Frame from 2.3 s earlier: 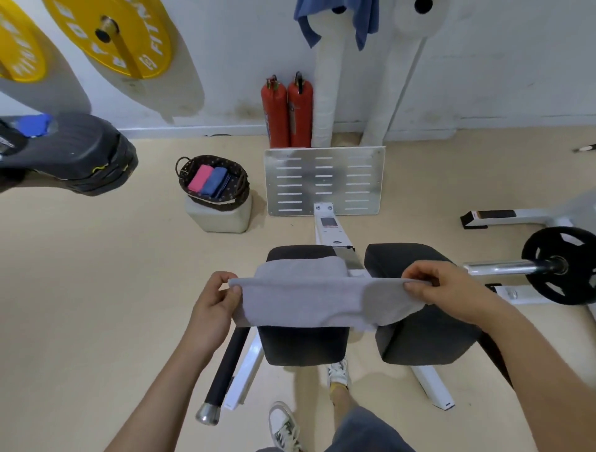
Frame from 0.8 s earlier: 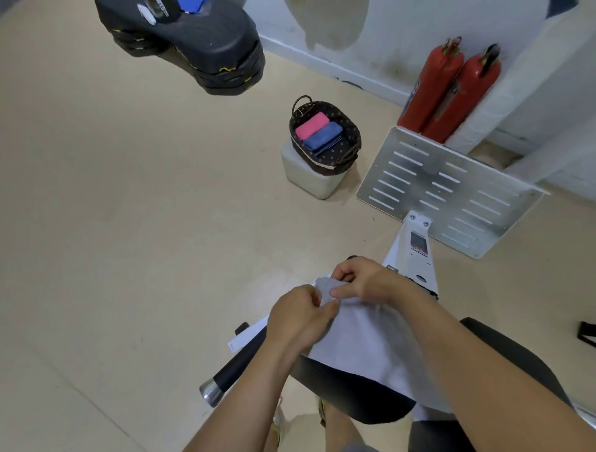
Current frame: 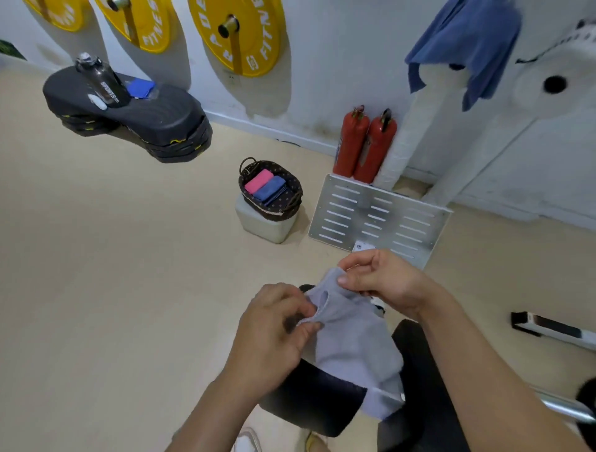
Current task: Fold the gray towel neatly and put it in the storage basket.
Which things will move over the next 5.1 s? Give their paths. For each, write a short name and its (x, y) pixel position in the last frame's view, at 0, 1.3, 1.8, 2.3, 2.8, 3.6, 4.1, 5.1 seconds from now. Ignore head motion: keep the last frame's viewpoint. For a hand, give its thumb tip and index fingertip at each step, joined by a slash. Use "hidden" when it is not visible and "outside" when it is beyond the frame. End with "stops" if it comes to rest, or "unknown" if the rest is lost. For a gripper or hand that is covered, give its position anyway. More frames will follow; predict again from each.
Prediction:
gray towel: (356, 340) hidden outside outside (392, 257) (330, 336) (315, 355) (313, 356)

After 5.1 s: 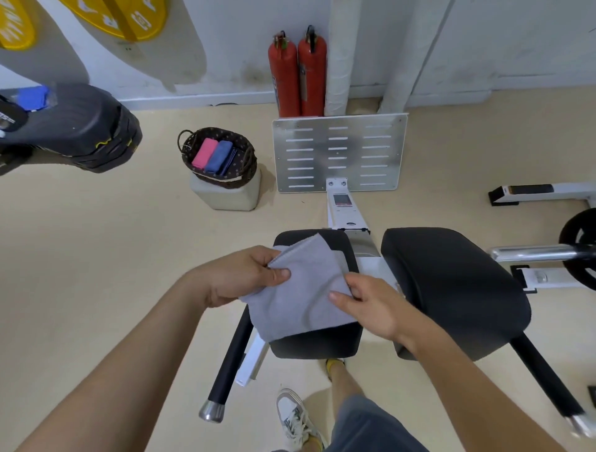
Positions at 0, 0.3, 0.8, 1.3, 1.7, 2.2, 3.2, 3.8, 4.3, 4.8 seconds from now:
gray towel: (300, 291) (306, 291) (313, 289) (310, 286) (303, 289) (307, 276) (302, 291) (305, 272) (314, 270) (307, 247)
left hand: (291, 272)/(301, 279) (299, 259)/(290, 265) (313, 253)/(303, 257) (293, 245)/(285, 245) (280, 241)/(275, 234) (287, 313)/(295, 281) (274, 317)/(283, 299) (274, 268)/(256, 265) (294, 293)/(302, 266) (302, 259)/(295, 251)
right hand: (328, 292)/(327, 292) (332, 276)/(347, 294) (348, 266)/(356, 268) (329, 257)/(316, 231) (300, 292)/(298, 253) (304, 341)/(315, 282) (326, 306)/(330, 309) (328, 259)/(343, 248) (325, 267)/(331, 268) (321, 232)/(324, 223)

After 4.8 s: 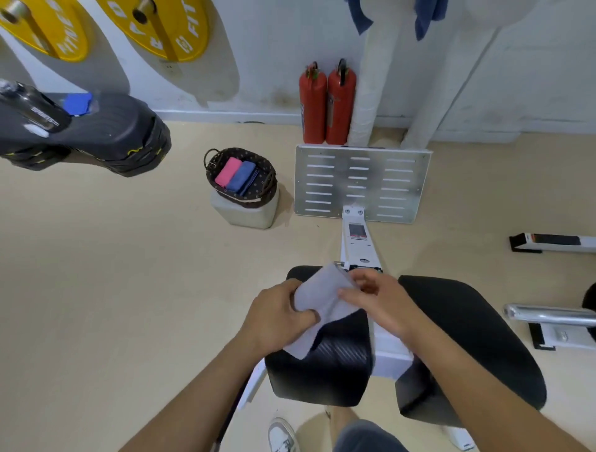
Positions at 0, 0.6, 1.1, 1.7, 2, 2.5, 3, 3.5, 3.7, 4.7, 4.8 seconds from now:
gray towel: (319, 300) outside hidden outside outside outside outside (135, 62) (182, 104) (252, 176) (253, 174)
left hand: (313, 313)/(307, 301) outside unknown
right hand: (334, 289)/(338, 277) outside unknown

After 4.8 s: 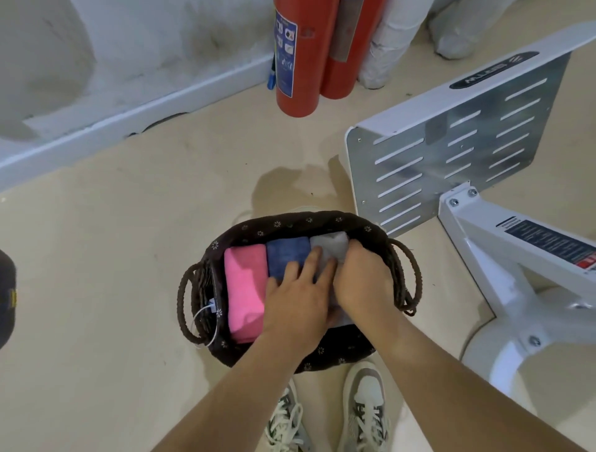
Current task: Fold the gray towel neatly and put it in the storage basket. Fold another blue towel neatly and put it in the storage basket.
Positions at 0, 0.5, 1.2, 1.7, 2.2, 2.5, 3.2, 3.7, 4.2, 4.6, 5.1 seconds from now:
left hand: (341, 300)/(336, 252) (331, 306)/(333, 240) (370, 202)/(453, 153) unknown
right hand: (344, 257)/(348, 241) (343, 271)/(345, 232) unknown

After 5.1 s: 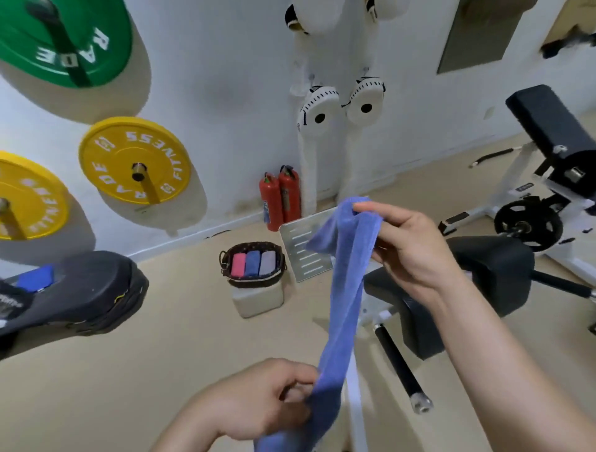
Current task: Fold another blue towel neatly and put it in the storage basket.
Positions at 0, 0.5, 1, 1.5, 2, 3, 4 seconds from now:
large blue towel: (343, 308) (420, 325) (539, 292) outside (451, 236) (387, 292) (380, 297)
left hand: (304, 387)/(306, 393) (438, 329)/(458, 352) outside (587, 72)/outside (442, 219)/(450, 227) (420, 281)/(400, 261) (400, 291)/(394, 271)
right hand: (359, 221)/(348, 209) outside outside outside (504, 220)/(490, 231) (454, 260)/(433, 246) (429, 249)/(424, 251)

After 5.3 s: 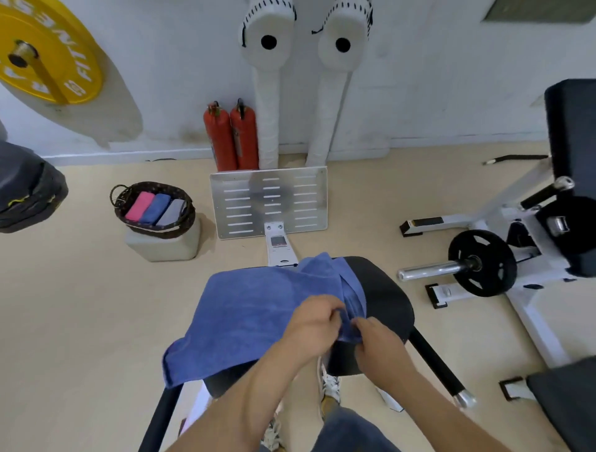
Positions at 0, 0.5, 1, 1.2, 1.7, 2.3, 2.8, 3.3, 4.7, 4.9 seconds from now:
large blue towel: (261, 312) (272, 306) (291, 293) (297, 295) (313, 299) (305, 301) (313, 296) (298, 292) (228, 322) (223, 327)
left hand: (328, 312)/(337, 318) (355, 278)/(346, 283) (395, 296)/(403, 296) (394, 307)/(411, 300) (400, 328)/(425, 320) (415, 317)/(420, 306) (424, 314)/(427, 308) (369, 299)/(363, 299) (177, 374)/(171, 359) (155, 344)/(144, 342)
right hand: (360, 339)/(352, 332) (365, 264)/(363, 258) (376, 263)/(370, 267) (384, 267)/(385, 274) (432, 291)/(436, 287) (401, 285)/(394, 278) (417, 277)/(403, 270) (382, 243)/(372, 245) (168, 349)/(177, 353) (165, 334)/(170, 342)

